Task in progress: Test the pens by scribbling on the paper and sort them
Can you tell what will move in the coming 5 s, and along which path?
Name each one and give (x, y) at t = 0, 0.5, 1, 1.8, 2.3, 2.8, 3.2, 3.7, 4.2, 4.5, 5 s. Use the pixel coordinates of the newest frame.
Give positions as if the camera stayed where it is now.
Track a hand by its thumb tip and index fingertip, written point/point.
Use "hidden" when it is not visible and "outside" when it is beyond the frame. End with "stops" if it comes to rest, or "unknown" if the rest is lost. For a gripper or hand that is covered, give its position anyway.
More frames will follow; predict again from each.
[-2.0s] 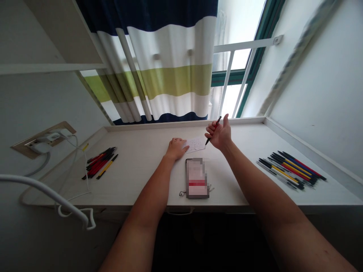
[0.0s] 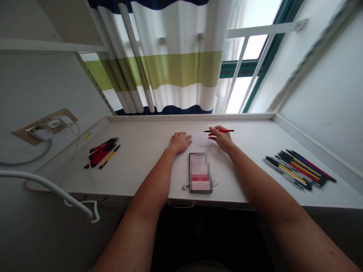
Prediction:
red pen with black grip: (220, 131) (206, 135) (212, 132) (257, 161) (275, 171) (277, 172) (279, 174) (282, 176) stops
yellow pen (barrel): (109, 157) (109, 157) (109, 157) (109, 157) (109, 157) (109, 159) (109, 160) (155, 134) (205, 137) (204, 138) (202, 135)
black pen grip tip: (117, 148) (117, 148) (117, 148) (117, 148) (117, 148) (126, 141) (134, 136) (145, 127) (197, 128) stops
left hand: (192, 141)/(192, 136) (192, 140)/(193, 138) (191, 138)/(192, 135) (252, 161)/(252, 160) (265, 161)/(260, 160) (112, 151)/(115, 157) (88, 157)/(94, 161) (145, 129)/(148, 136) (197, 120)/(200, 124) (198, 123)/(201, 126) (195, 123)/(198, 127)
right hand: (210, 125)/(213, 131) (196, 137)/(199, 142) (200, 132)/(203, 134) (262, 163)/(260, 165) (275, 169)/(274, 173) (125, 158)/(123, 153) (102, 163)/(110, 159) (150, 138)/(152, 135) (203, 130)/(203, 140) (203, 131)/(203, 143) (201, 132)/(201, 140)

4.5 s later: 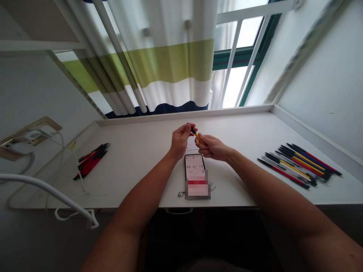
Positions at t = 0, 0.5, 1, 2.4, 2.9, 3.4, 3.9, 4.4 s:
yellow pen (barrel): (199, 138) (196, 135) (195, 137) (197, 141) (201, 135) (204, 139) (202, 138) (206, 135)
black pen grip tip: (192, 129) (190, 130) hidden (192, 134) (195, 132) (197, 134) (194, 133) (185, 134)
left hand: (191, 122)/(195, 126) (187, 123)/(192, 127) (186, 123)/(193, 133) (189, 124)/(197, 130) (192, 125)/(198, 131) (193, 128)/(195, 132) (194, 129)/(194, 132) (186, 134)/(184, 134)
right hand: (196, 132)/(198, 144) (194, 132)/(195, 141) (192, 136)/(194, 143) (192, 137)/(195, 143) (197, 133)/(198, 136) (197, 138)/(198, 136) (197, 134)/(196, 137) (203, 135)/(200, 136)

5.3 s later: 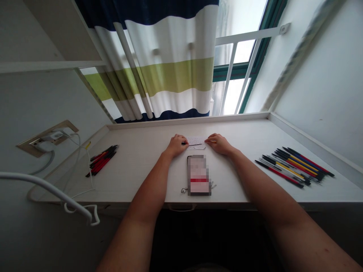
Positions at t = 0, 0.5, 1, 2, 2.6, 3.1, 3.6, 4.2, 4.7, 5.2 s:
yellow pen (barrel): (209, 141) (212, 142) (219, 143) (219, 143) (219, 143) (214, 141) (208, 144) (201, 145) (204, 143) (204, 143)
left hand: (188, 145)/(188, 146) (186, 146)/(185, 146) (169, 133)/(172, 136) (186, 146)/(185, 147) (189, 146)/(189, 147) (188, 146)/(188, 147) (188, 146)/(188, 147) (186, 142)/(188, 143) (182, 144)/(184, 144) (182, 144)/(184, 143)
right hand: (207, 142)/(204, 143) (206, 143)/(205, 144) (228, 126)/(223, 133) (201, 144)/(200, 146) (198, 145)/(197, 147) (212, 142)/(210, 144) (207, 144)/(204, 145) (198, 146)/(197, 147) (202, 144)/(200, 144) (204, 144)/(201, 144)

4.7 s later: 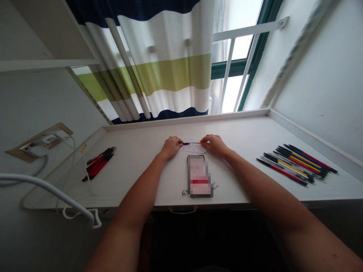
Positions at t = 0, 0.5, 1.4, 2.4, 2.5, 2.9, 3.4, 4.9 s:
left hand: (182, 144)/(183, 144) (182, 144)/(184, 143) (185, 144)/(188, 143) (177, 140)/(180, 138) (177, 140)/(179, 138) (179, 140)/(181, 139) (181, 141)/(183, 140) (189, 144)/(191, 142)

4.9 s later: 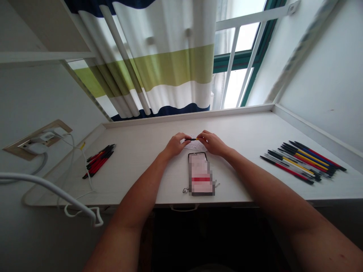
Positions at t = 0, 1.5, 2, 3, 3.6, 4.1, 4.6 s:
yellow pen (barrel): (201, 139) (198, 140) (202, 139) (207, 128) (227, 129) stops
black pen grip tip: (192, 139) (190, 139) (191, 137) (197, 135) (215, 142) stops
right hand: (198, 139)/(196, 140) (199, 139)/(200, 143) (199, 141)/(200, 142) (216, 117)/(211, 124) (236, 112)/(228, 126) (237, 111)/(221, 126) (235, 112)/(225, 127)

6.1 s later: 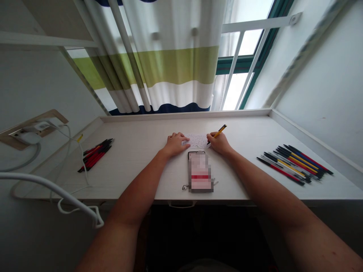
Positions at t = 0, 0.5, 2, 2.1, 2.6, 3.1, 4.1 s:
yellow pen (barrel): (218, 134) (216, 135) (209, 127) (209, 125) (243, 120) (268, 155) (288, 169)
black pen grip tip: (209, 142) (202, 139) (200, 133) (200, 134) (225, 131) (247, 153) (270, 160)
left hand: (190, 145)/(190, 141) (196, 141)/(198, 139) (197, 137)/(198, 139) (200, 137)/(201, 140) (222, 135)/(223, 138) (241, 156)/(240, 160) (267, 160)/(265, 159)
right hand: (207, 136)/(209, 143) (200, 131)/(201, 139) (214, 119)/(207, 124) (222, 114)/(209, 123) (255, 107)/(235, 115) (269, 148)/(257, 151) (289, 175)/(288, 177)

